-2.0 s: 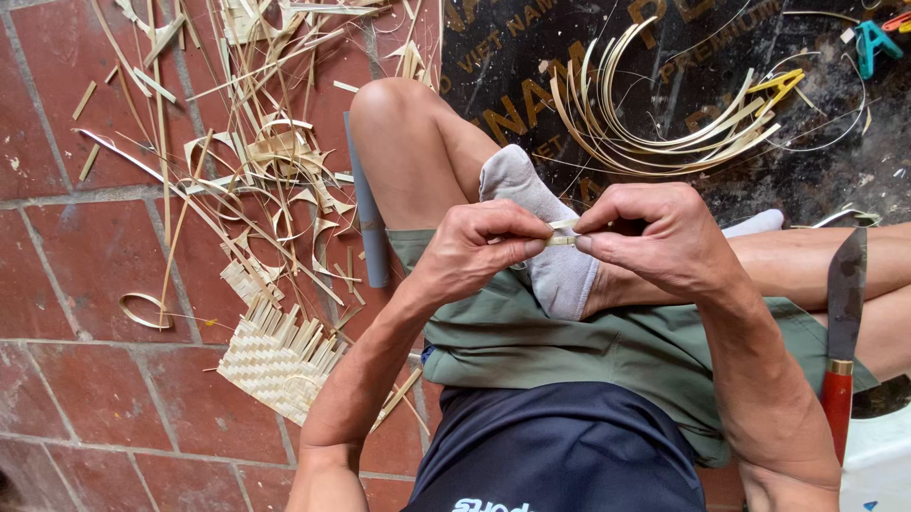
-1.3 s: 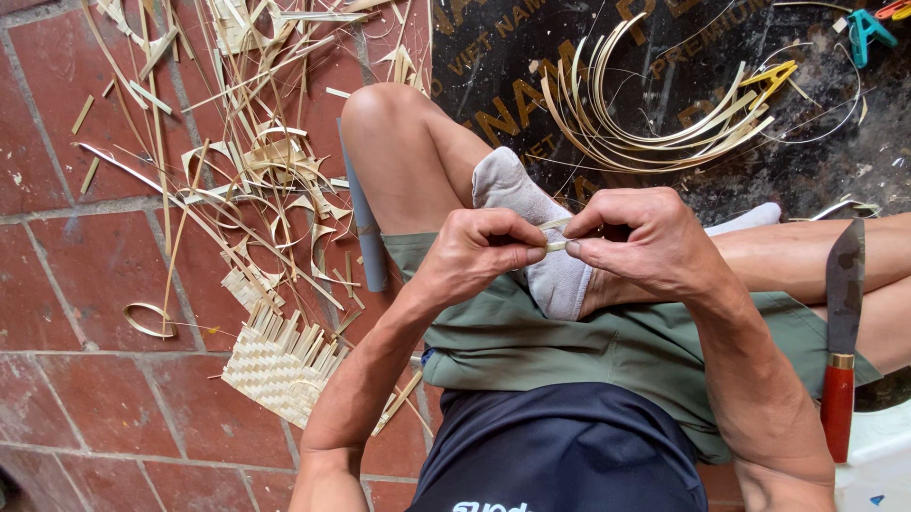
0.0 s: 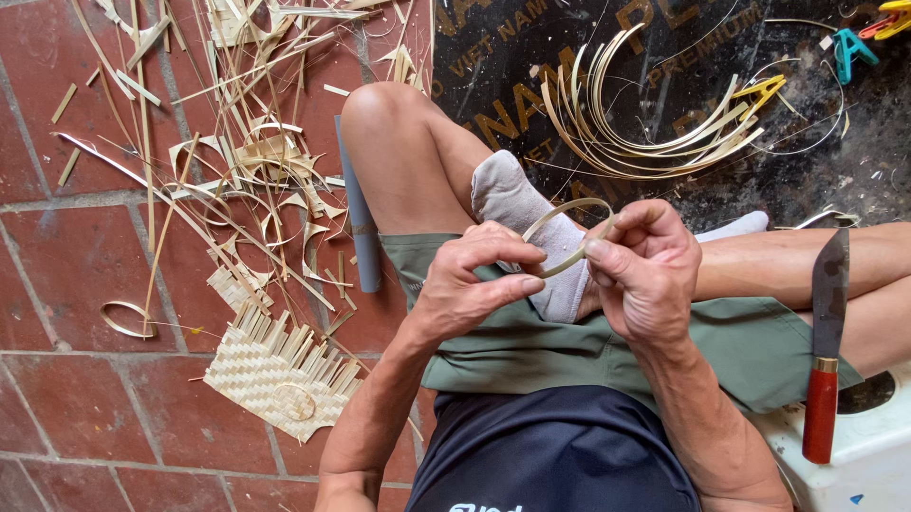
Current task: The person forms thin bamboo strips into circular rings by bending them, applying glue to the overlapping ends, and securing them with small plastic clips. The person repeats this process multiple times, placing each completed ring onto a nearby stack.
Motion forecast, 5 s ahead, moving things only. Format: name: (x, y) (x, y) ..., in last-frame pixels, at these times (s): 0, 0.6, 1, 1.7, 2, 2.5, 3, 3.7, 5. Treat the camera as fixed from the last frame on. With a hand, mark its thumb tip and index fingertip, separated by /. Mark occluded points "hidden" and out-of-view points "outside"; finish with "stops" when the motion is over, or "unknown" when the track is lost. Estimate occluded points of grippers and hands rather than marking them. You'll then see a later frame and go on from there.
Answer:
thin bamboo strip ring: (567, 238) (585, 227) (569, 225) (534, 228) (539, 228) (538, 218) (553, 220) (520, 185) (522, 190)
white glue bottle with red cap: hidden outside outside outside outside outside outside outside (603, 202)
left hand: (540, 283)/(541, 253) (575, 268)/(570, 251) (560, 277)/(559, 245) (519, 259)/(518, 238) (525, 268)/(522, 248) (540, 260)/(543, 242) (553, 258)/(557, 241) (534, 231)/(533, 203) (536, 223)/(534, 192)
right hand: (598, 246)/(624, 221) (588, 257)/(608, 221) (570, 269)/(577, 201) (648, 176)/(654, 146) (612, 188)/(604, 173) (546, 202)/(544, 192) (563, 182)/(564, 170) outside (602, 219)/(591, 177)

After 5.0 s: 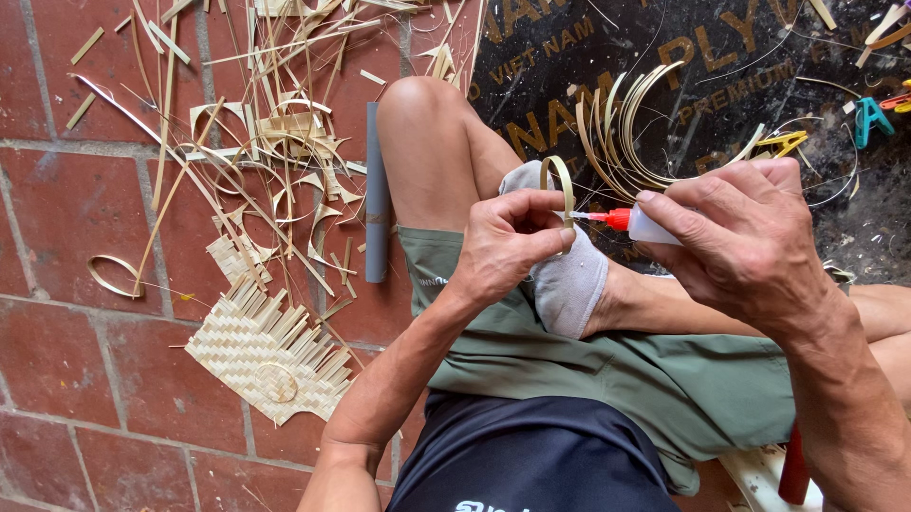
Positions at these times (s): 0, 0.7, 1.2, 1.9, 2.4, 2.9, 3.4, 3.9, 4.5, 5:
thin bamboo strip ring: (558, 202) (555, 201) (553, 203) (553, 200) (555, 202) (559, 204) (599, 208) (602, 197) (579, 207) (580, 211)
white glue bottle with red cap: (648, 223) (640, 224) (649, 215) (649, 210) (655, 217) (701, 135) (729, 33) (721, 36) stops
teal plastic clip: (871, 119) (871, 119) (871, 119) (871, 119) (871, 119) (871, 119) (871, 119) (878, 117) (619, 239) (594, 244)
left hand: (568, 236)/(568, 205) (566, 236)/(567, 205) (560, 230)/(562, 205) (560, 224)/(561, 196) (563, 231)/(564, 200) (561, 232)/(564, 204) (600, 239)/(601, 212) (606, 240)/(609, 214) (584, 249)/(585, 222) (579, 259)/(583, 236)
right hand: (641, 240)/(640, 198) (642, 237)/(632, 194) (639, 234)/(641, 184) (639, 240)/(636, 179) (639, 243)/(638, 190) (690, 163)/(698, 107) (729, 43)/(778, 6) (905, 129)/outside (666, 260)/(653, 231) (626, 266)/(612, 243)

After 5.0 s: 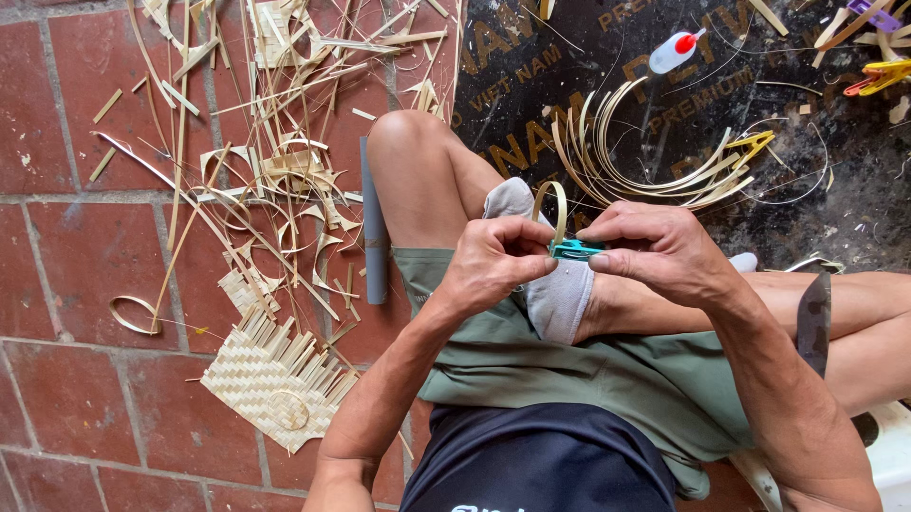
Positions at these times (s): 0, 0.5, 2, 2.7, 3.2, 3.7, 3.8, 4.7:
thin bamboo strip ring: (549, 219) (563, 239) (615, 264) (597, 270) (602, 267) (600, 257) (599, 257) (563, 103)
teal plastic clip: (575, 250) (593, 239) (589, 200) (576, 204) (579, 203) (572, 203) (586, 215) (559, 104)
left hand: (552, 262)/(556, 242) (560, 251)/(565, 223) (601, 235)/(610, 208) (587, 234)/(591, 211) (588, 232)/(594, 215) (580, 222)/(572, 200) (578, 219)/(568, 197) (538, 97)/(542, 97)
right hand: (593, 265)/(580, 245) (623, 231)/(605, 226) (637, 231)/(646, 233) (610, 241)/(624, 254) (619, 233)/(631, 249) (668, 204)/(686, 184) (645, 208)/(661, 187) (566, 116)/(577, 94)

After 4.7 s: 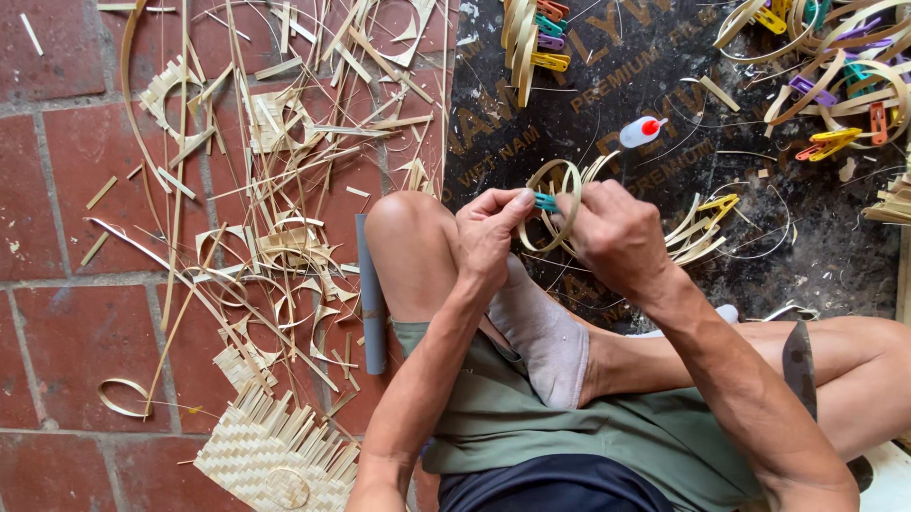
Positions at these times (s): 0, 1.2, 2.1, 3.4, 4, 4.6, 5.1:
thin bamboo strip ring: (549, 206) (521, 76) (543, 102) stops
teal plastic clip: (545, 202) (544, 67) (568, 90) stops
thin bamboo strip ring: hidden hidden hidden (636, 326) (557, 346) stops
left hand: (525, 193)/(529, 192) (496, 172)/(502, 161) (506, 200)/(507, 204) (479, 312)/(491, 303) (533, 357)/(542, 346) (536, 352)/(543, 341) (528, 356)/(538, 346)
right hand: (553, 219)/(562, 201) (554, 71)/(565, 78) (639, 283)/(643, 278) (708, 301)/(688, 283) (575, 355)/(576, 344) (579, 347)/(567, 311) (574, 349)/(562, 312)

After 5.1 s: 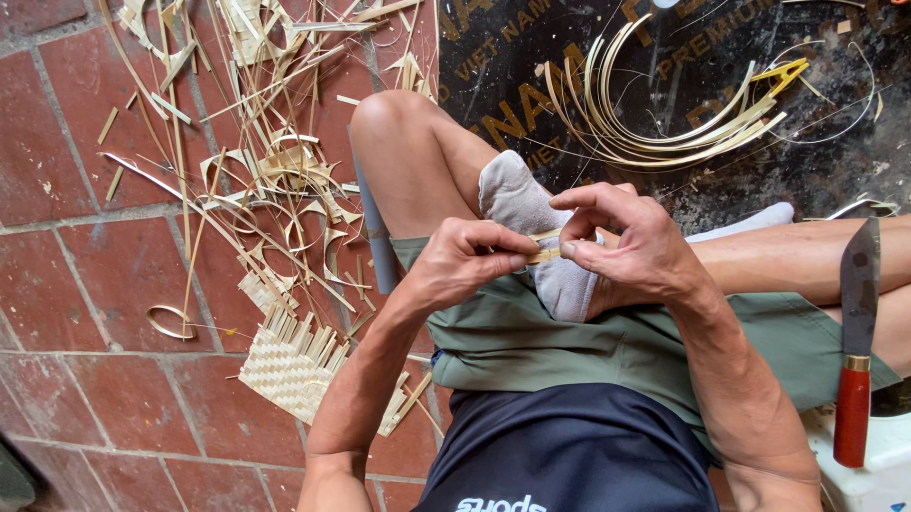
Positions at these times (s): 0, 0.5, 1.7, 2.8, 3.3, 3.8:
thin bamboo strip ring: (547, 246) (545, 246) (554, 243) (567, 213) (590, 196) (582, 214)
left hand: (520, 258)/(533, 247) (521, 258)/(534, 248) (531, 268)/(530, 255) (572, 276)/(568, 264) (577, 263)/(574, 252) (592, 275)/(584, 264)
right hand: (574, 247)/(559, 204) (573, 247)/(556, 206) (560, 266)/(576, 226) (588, 247)/(586, 179) (594, 237)/(600, 166) (607, 249)/(576, 176)

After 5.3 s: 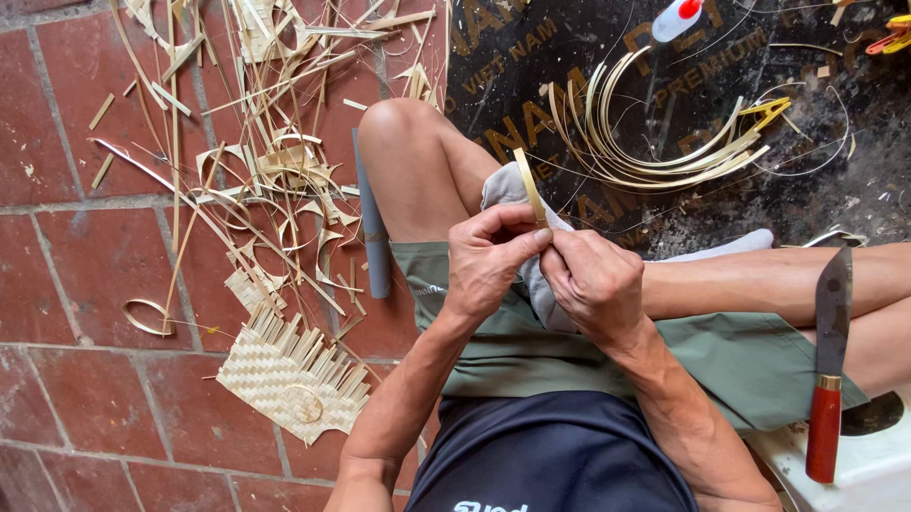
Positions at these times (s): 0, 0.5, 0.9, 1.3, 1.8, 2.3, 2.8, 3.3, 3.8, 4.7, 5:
white glue bottle with red cap: (676, 20) (676, 20) (676, 20) (676, 20) (679, 15) (711, 185) (701, 208) (705, 218) (703, 217) (751, 146) (713, 43)
thin bamboo strip ring: (532, 193) (531, 188) (530, 182) (527, 184) (531, 191) (575, 156) (591, 170) (597, 175) (598, 177) (595, 171) (568, 173)
left hand: (543, 234)/(543, 210) (541, 231)/(543, 212) (541, 226)/(540, 205) (529, 229)/(533, 208) (540, 240)/(542, 213) (585, 210)/(587, 178) (604, 222)/(606, 186) (606, 225)/(611, 189) (608, 228)/(612, 192) (596, 221)/(600, 187) (569, 227)/(572, 195)
right hand: (551, 242)/(551, 236) (548, 240)/(550, 229) (567, 237)/(554, 211) (578, 236)/(562, 210) (655, 16)/outside (680, 195)/(734, 154) (683, 228)/(705, 185) (696, 231)/(695, 198) (720, 236)/(697, 196) (718, 170)/(760, 117) (694, 54)/(728, 23)

